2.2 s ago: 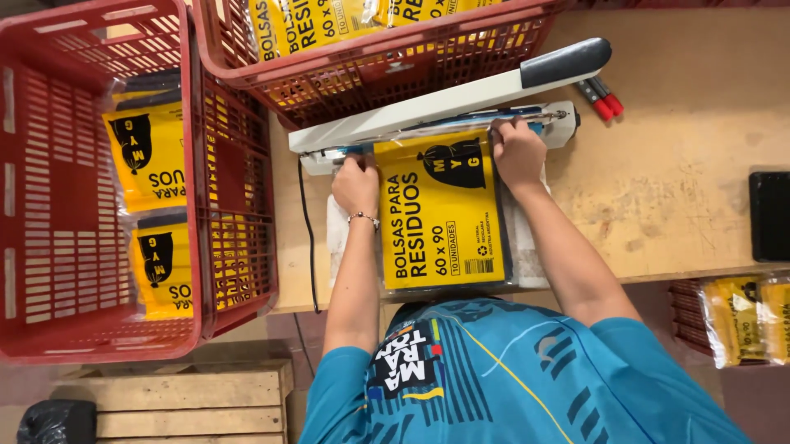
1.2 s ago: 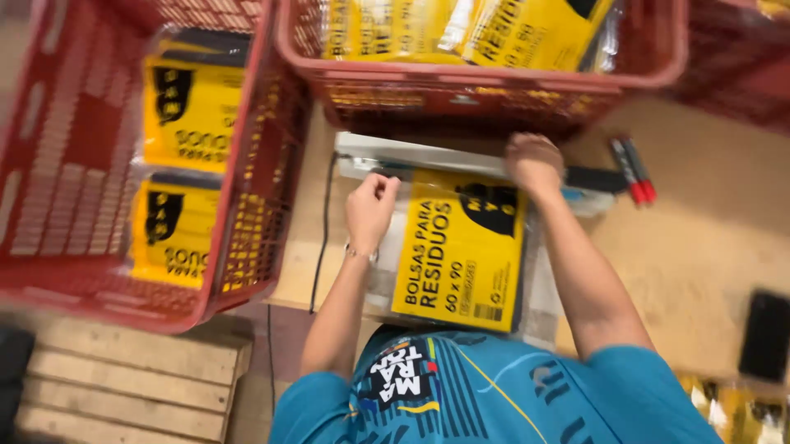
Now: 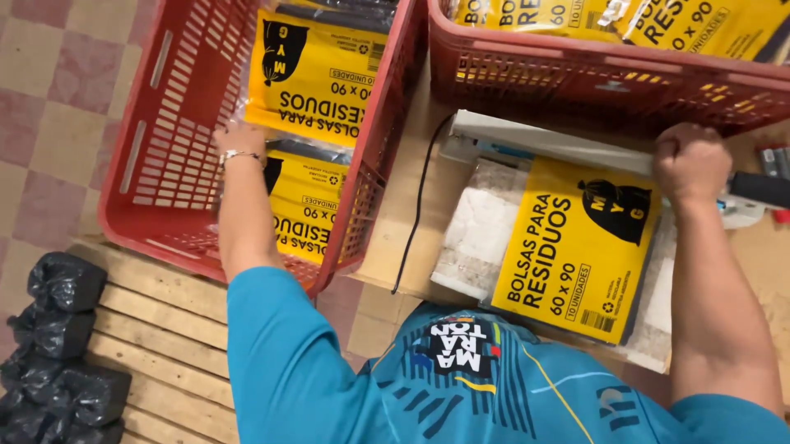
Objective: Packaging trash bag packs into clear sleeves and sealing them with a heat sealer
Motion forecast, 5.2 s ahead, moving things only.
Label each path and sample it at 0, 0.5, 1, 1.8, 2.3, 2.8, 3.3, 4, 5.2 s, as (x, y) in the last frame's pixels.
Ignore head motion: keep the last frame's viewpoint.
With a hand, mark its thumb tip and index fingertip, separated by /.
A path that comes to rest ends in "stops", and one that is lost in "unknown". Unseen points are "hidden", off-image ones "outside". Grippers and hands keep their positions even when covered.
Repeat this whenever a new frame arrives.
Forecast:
white heat sealer arm with black handle: (617, 158) (667, 155) (667, 155) (667, 155) (667, 155) (667, 155) (667, 155) (667, 155) (605, 168)
yellow trash bag pack in clear sleeve: (578, 250) (574, 255) (569, 251) (545, 237) (590, 25) stops
yellow trash bag pack in clear sleeve: (300, 203) (275, 189) (329, 251) (434, 422) (494, 340) (555, 276) (547, 265) (554, 250) (561, 252)
left hand: (258, 153)/(266, 136) (234, 157)/(217, 139) (234, 330)/(247, 272) outside (577, 368)/(585, 363) (517, 225)/(504, 211) (510, 192)/(489, 182) (510, 165)/(493, 167) (485, 184)/(475, 185)
right hand: (666, 148)/(658, 139) (606, 251)/(667, 250) (608, 242)/(663, 240) (621, 224)/(640, 236) (628, 408)/(580, 300) (638, 251)/(645, 244) (648, 220)/(668, 217) (666, 201)/(671, 199) (635, 146)/(637, 155)

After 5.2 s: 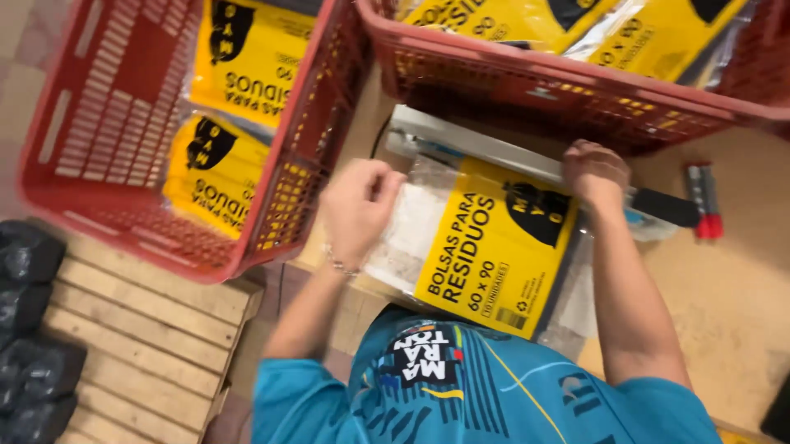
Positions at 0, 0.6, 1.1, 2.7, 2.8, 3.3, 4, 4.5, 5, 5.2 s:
white heat sealer arm with black handle: (543, 166) (544, 163) (547, 161) (579, 156) (579, 156) (579, 156) (579, 156) (579, 156) (585, 159) (570, 156)
yellow trash bag pack in clear sleeve: (500, 249) (500, 249) (500, 249) outside (544, 2) stops
yellow trash bag pack in clear sleeve: (216, 173) (212, 169) (226, 172) hidden (255, 240) (491, 248) (486, 250) (493, 246) stops
left hand: (396, 169)/(388, 170) (245, 149)/(260, 138) (240, 95)/(238, 107) unknown
right hand: (569, 147)/(574, 156) (570, 147)/(572, 152) (571, 142)/(575, 146) (596, 104)/(620, 60) (500, 248)/(505, 145) (554, 266)/(576, 251) (582, 212)/(585, 211) (594, 206)/(603, 207) (587, 164)/(598, 176) (567, 131)/(596, 146)

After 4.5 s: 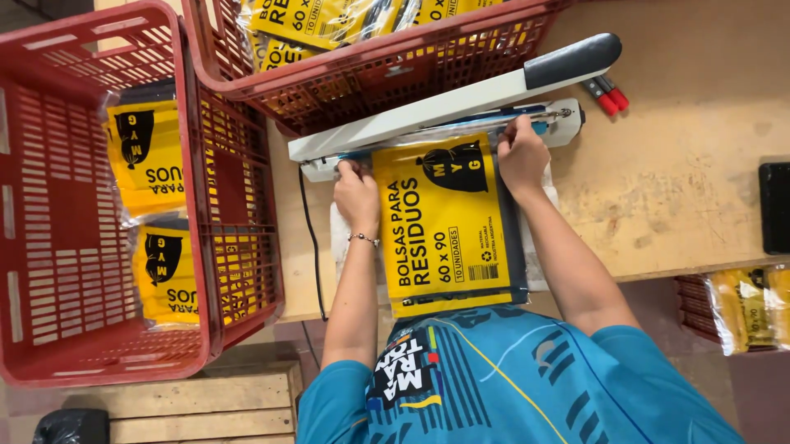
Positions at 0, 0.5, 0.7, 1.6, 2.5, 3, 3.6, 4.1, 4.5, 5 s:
white heat sealer arm with black handle: (453, 101) (450, 104) (448, 108) (436, 133) (437, 133) (446, 118) (450, 106) stops
yellow trash bag pack in clear sleeve: (444, 217) (446, 212) (443, 214) (445, 227) (448, 222) (448, 211) (360, 62) outside stops
yellow trash bag pack in clear sleeve: (454, 300) (454, 300) (454, 300) (454, 300) (454, 300) (454, 300) (441, 239) (444, 235) (445, 232) (442, 219)
left hand: (362, 170)/(356, 170) (361, 167)/(354, 168) (362, 166)/(354, 169) (390, 210)/(381, 216) (418, 212)/(397, 197) (416, 219)/(395, 206) (298, 88)/(274, 32) (376, 178)/(359, 180) (382, 191)/(370, 196) (368, 172)/(364, 180)
right hand: (502, 137)/(508, 134) (448, 107)/(464, 112) (427, 89)/(459, 89) (429, 118)/(456, 113) (432, 120)/(458, 115) (447, 96)/(449, 91) (496, 215)/(496, 216) (500, 189)/(510, 180) (482, 152)/(490, 151) (485, 136)/(494, 134)

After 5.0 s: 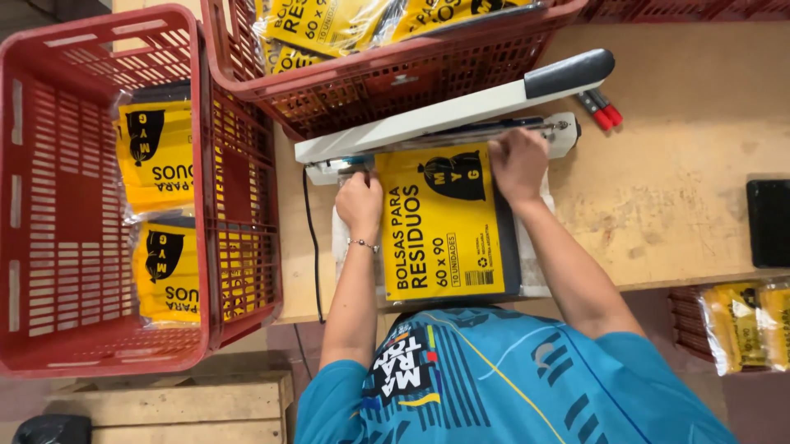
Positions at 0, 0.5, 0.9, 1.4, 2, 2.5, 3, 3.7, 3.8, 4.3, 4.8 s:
white heat sealer arm with black handle: (453, 109) (447, 128) (440, 135) (438, 141) (440, 140) (445, 131) (433, 120) stops
yellow trash bag pack in clear sleeve: (463, 15) (463, 15) (463, 15) outside outside outside outside outside outside outside hidden
yellow trash bag pack in clear sleeve: (444, 224) (445, 222) (444, 222) (445, 227) (445, 227) (444, 224) (443, 224) (446, 221) (445, 222) (440, 182) outside
left hand: (373, 177)/(369, 185) (370, 173)/(368, 182) (371, 165)/(365, 174) (479, 10)/(470, 5) outside (416, 214)/(378, 206) (416, 222)/(387, 206) (412, 214)/(384, 200) (410, 212)/(386, 198) (259, 281)/(259, 266) (162, 247)/(171, 239)
right hand: (488, 145)/(497, 143) (452, 103)/(467, 107) (457, 112)/(468, 117) (461, 112)/(464, 118) (458, 114)/(467, 122) (461, 105)/(460, 104) (486, 206)/(514, 182) (452, 192)/(483, 180) (445, 201)/(468, 191) (459, 188)/(461, 171) outside

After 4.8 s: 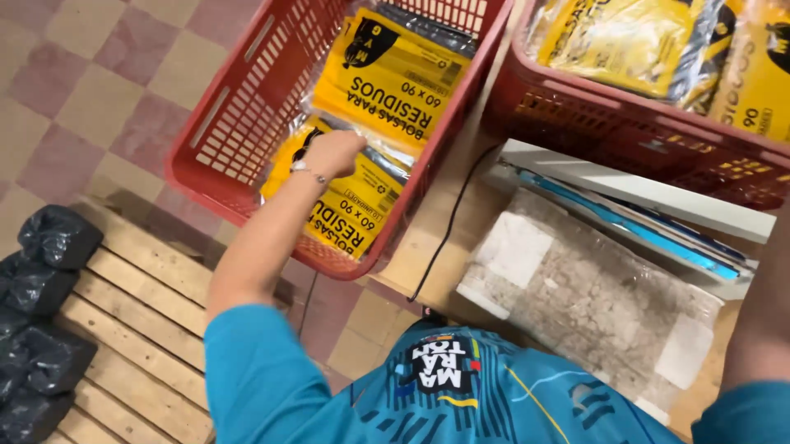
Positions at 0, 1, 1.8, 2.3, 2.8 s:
yellow trash bag pack in clear sleeve: (389, 80) (396, 72) (380, 46) (339, 56) hidden
left hand: (344, 161)/(353, 158) (324, 82)/(321, 91) outside outside unknown
right hand: (752, 83)/(766, 78) (620, 275)/(618, 271) (603, 275)/(597, 271) (603, 285)/(597, 278) (644, 250)/(631, 166)

